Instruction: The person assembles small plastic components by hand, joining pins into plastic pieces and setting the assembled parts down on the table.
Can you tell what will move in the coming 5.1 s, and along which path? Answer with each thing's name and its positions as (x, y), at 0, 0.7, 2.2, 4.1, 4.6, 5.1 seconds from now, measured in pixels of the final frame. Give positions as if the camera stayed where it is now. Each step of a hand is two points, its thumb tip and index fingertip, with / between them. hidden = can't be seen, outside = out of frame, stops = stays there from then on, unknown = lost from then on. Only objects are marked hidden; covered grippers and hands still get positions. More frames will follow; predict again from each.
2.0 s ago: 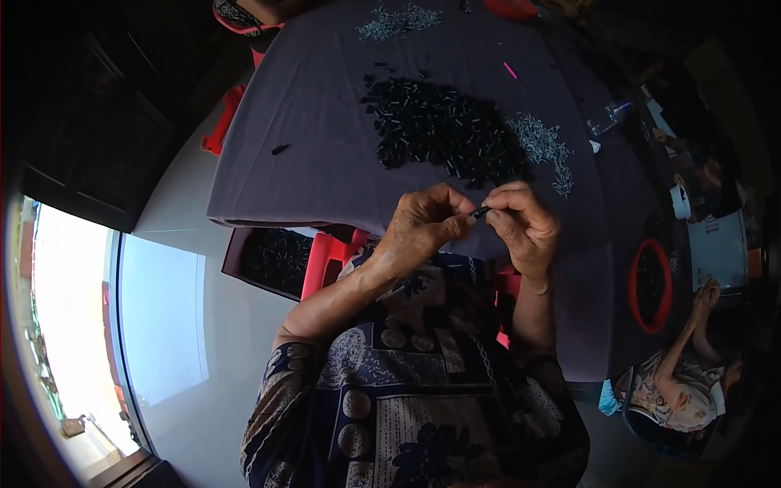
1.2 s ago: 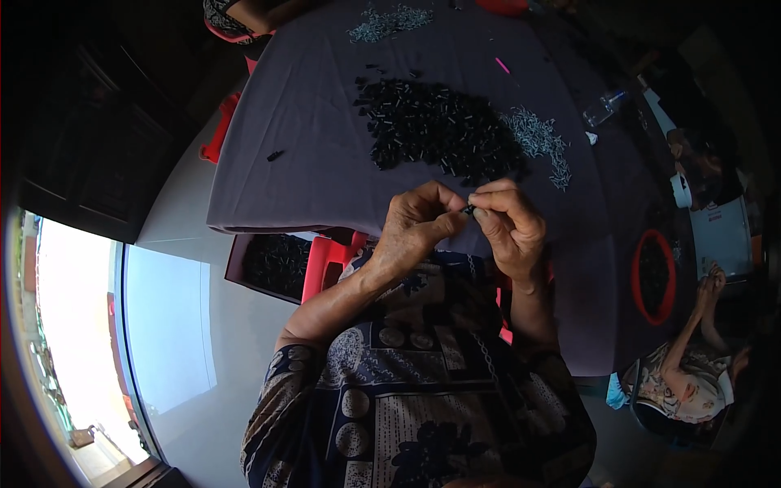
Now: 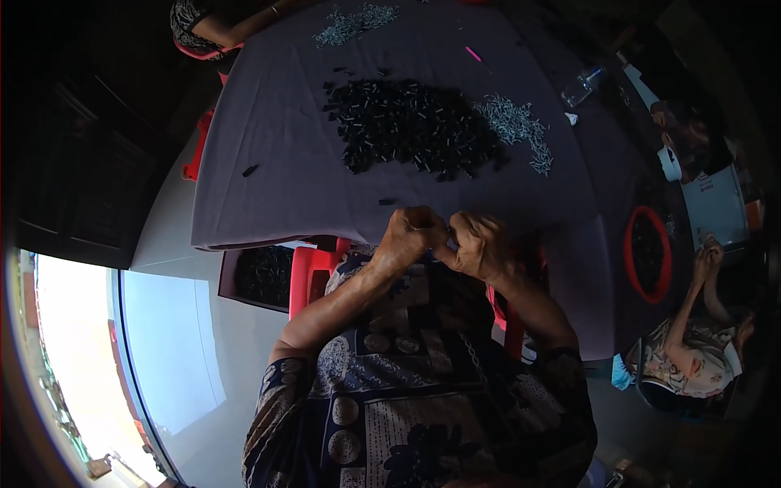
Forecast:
black plastic clip assembly: (447, 235) (452, 202) (269, 179) stops
small metal spring pin: hidden hidden (510, 150) (576, 208) hidden hidden
left hand: (451, 250)/(451, 249) (456, 224)/(456, 222) (388, 217)/(385, 209) (566, 214)/(567, 203) (554, 175)/(559, 166) (386, 173)/(385, 170)
right hand: (444, 251)/(467, 247) (529, 173)/(532, 169) (518, 159)/(517, 154) (588, 218)/(584, 218) (579, 209)/(573, 210) (488, 255)/(492, 257)

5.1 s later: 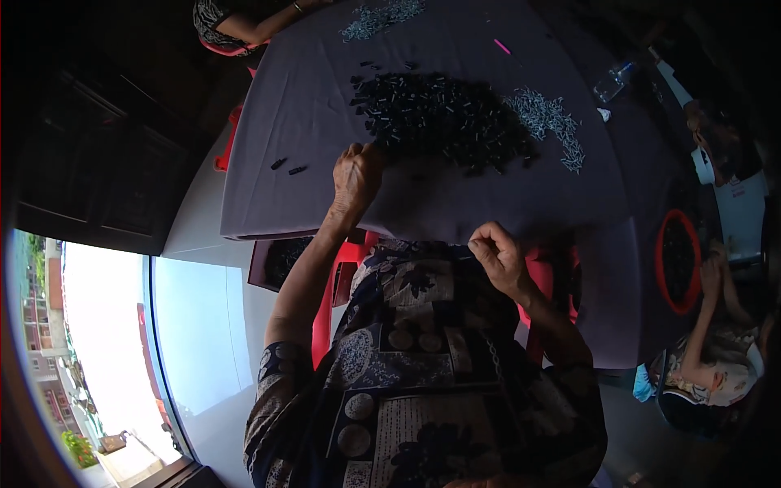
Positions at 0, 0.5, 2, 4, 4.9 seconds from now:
black plastic clip body: hidden hidden (309, 229) (209, 253) (189, 255)
left hand: (387, 168)/(386, 166) (368, 154)/(368, 151) (321, 246)/(318, 235) (210, 260)/(216, 255) (192, 262)/(196, 258)
right hand: (480, 255)/(486, 258) (370, 268)/(376, 264) (330, 240)/(322, 237) (302, 247)/(303, 241) (289, 231)/(286, 227)

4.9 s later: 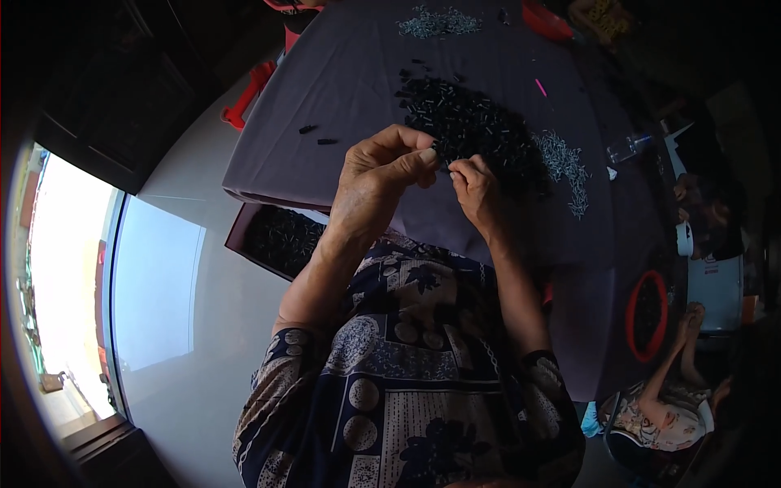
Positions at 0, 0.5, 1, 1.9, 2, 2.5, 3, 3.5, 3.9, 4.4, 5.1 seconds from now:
black plastic clip body: (434, 148) (463, 167) (499, 207) (499, 218) (499, 220) (502, 210) (500, 219) (475, 194) (455, 175) (410, 162) (351, 147)
narrow black plastic piece: (448, 170) (473, 176) (586, 204) (555, 210) (557, 214) (578, 202) hidden hidden hidden hidden hidden
left hand: (439, 159)/(444, 157) (474, 180)/(478, 176) (572, 223)/(572, 218) (547, 231)/(547, 223) (548, 233)/(550, 225) (567, 229)/(570, 223) (601, 231)/(602, 229) (611, 241)/(610, 240) (554, 184)/(551, 187) (383, 136)/(383, 135) (493, 131)/(490, 127)
right hand: (464, 182)/(462, 177) (486, 187)/(484, 182) (596, 219)/(597, 208) (565, 225)/(569, 220) (566, 229)/(570, 223) (592, 230)/(594, 209) (593, 233)/(609, 231) (600, 241)/(609, 243) (621, 196)/(620, 191) (601, 185)/(601, 182) (623, 180)/(623, 183)

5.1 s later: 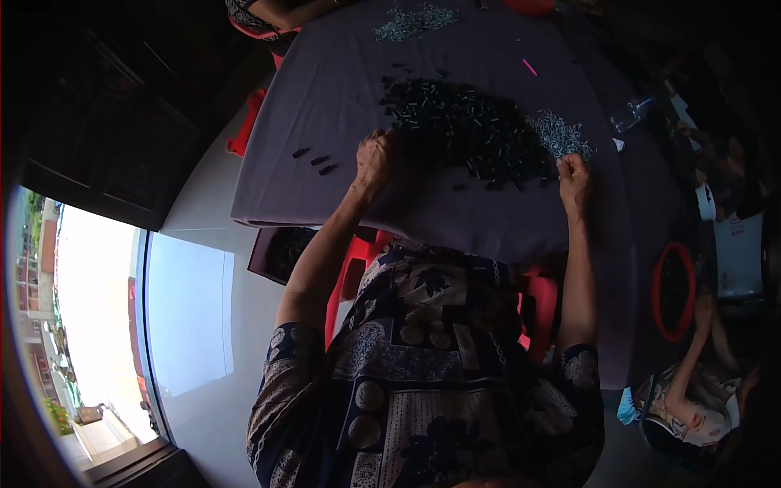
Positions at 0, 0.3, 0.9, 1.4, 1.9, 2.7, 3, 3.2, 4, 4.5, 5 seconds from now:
black plastic clip body: hidden (444, 164) (522, 180) (517, 176) (464, 212) (437, 234) (456, 256) (459, 248) (460, 232) (461, 224) (431, 244)
small metal spring pin: hidden hidden hidden hidden (559, 178) (444, 228) (463, 254) (465, 245) (477, 229) (469, 223) (443, 245)
left hand: (405, 153)/(404, 150) (446, 171)/(440, 167) (523, 196)/(519, 197) (520, 194)/(517, 190) (471, 228)/(468, 220) (447, 254)/(446, 245) (468, 274)/(466, 265) (468, 273)/(467, 264) (468, 248)/(468, 239) (468, 237)/(468, 230) (442, 259)/(440, 248)
right hand: (566, 165)/(568, 169) (593, 173)/(592, 171) (614, 185)/(611, 181) (601, 189)/(602, 185) (571, 192)/(570, 188) (455, 239)/(457, 236) (478, 264)/(480, 260) (482, 262)/(483, 257) (491, 236)/(491, 234) (482, 228)/(483, 224) (455, 253)/(456, 248)

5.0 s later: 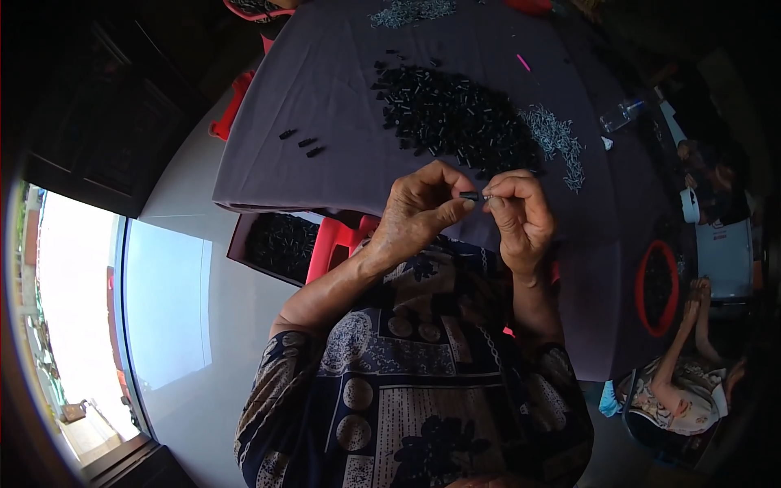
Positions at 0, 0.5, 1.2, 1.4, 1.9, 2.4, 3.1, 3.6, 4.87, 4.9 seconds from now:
black plastic clip body: (469, 196) (460, 207) (491, 187) (478, 188) (445, 149) (341, 125) (280, 130) (287, 126) (446, 175) (451, 173)
small metal spring pin: (484, 198) (481, 213) (497, 183) (483, 185) hidden hidden hidden hidden hidden hidden
narrow black plastic piece: hidden hidden hidden hidden hidden hidden hidden (382, 142) (461, 166) (464, 166)
left hand: (482, 216)/(480, 202) (481, 234)/(480, 215) (500, 205)/(501, 195) (488, 204)/(489, 194) (453, 164)/(453, 159) (349, 138)/(350, 135) (286, 139)/(291, 138) (294, 137)/(295, 135) (453, 198)/(453, 192) (459, 197)/(459, 192)
right hand: (500, 208)/(502, 202) (500, 229)/(504, 221) (510, 190)/(511, 187) (497, 191)/(499, 189) (540, 162)/(532, 151) (433, 159)/(431, 158) (345, 147)/(344, 139) (398, 146)/(392, 144) (481, 173)/(482, 162) (484, 176)/(485, 165)

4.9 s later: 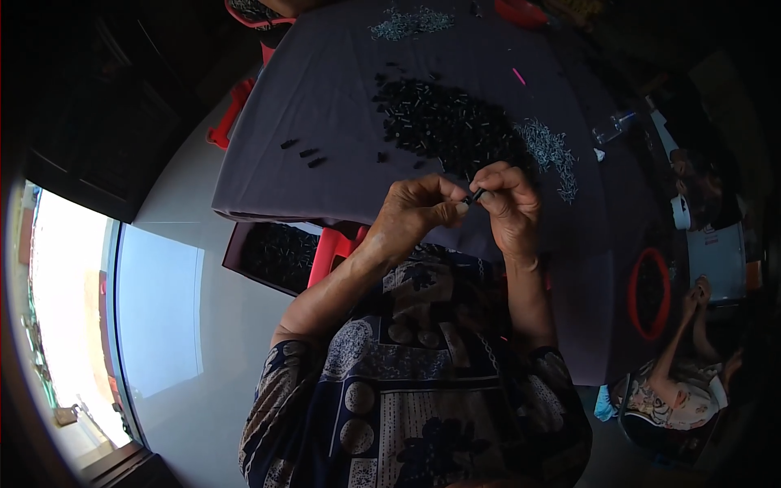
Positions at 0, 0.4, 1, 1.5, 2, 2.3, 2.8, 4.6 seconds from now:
black plastic clip body: (466, 199) (485, 197) (475, 221) (498, 201) (519, 211) (523, 211) (584, 214) hidden
narrow black plastic piece: (477, 194) (494, 192) (479, 218) (503, 198) (525, 209) (529, 207) (587, 213) hidden
left hand: (472, 219)/(472, 214) (491, 218)/(490, 212) (477, 238)/(476, 230) (505, 220)/(503, 215) (523, 227)/(523, 223) (525, 231)/(525, 226) (584, 232)/(584, 229) (398, 141)/(393, 135)
right hand: (493, 203)/(495, 194) (506, 208)/(509, 201) (492, 231)/(491, 223) (517, 212)/(517, 205) (540, 225)/(539, 210) (529, 246)/(547, 220) (575, 238)/(595, 232) (594, 171)/(594, 164)

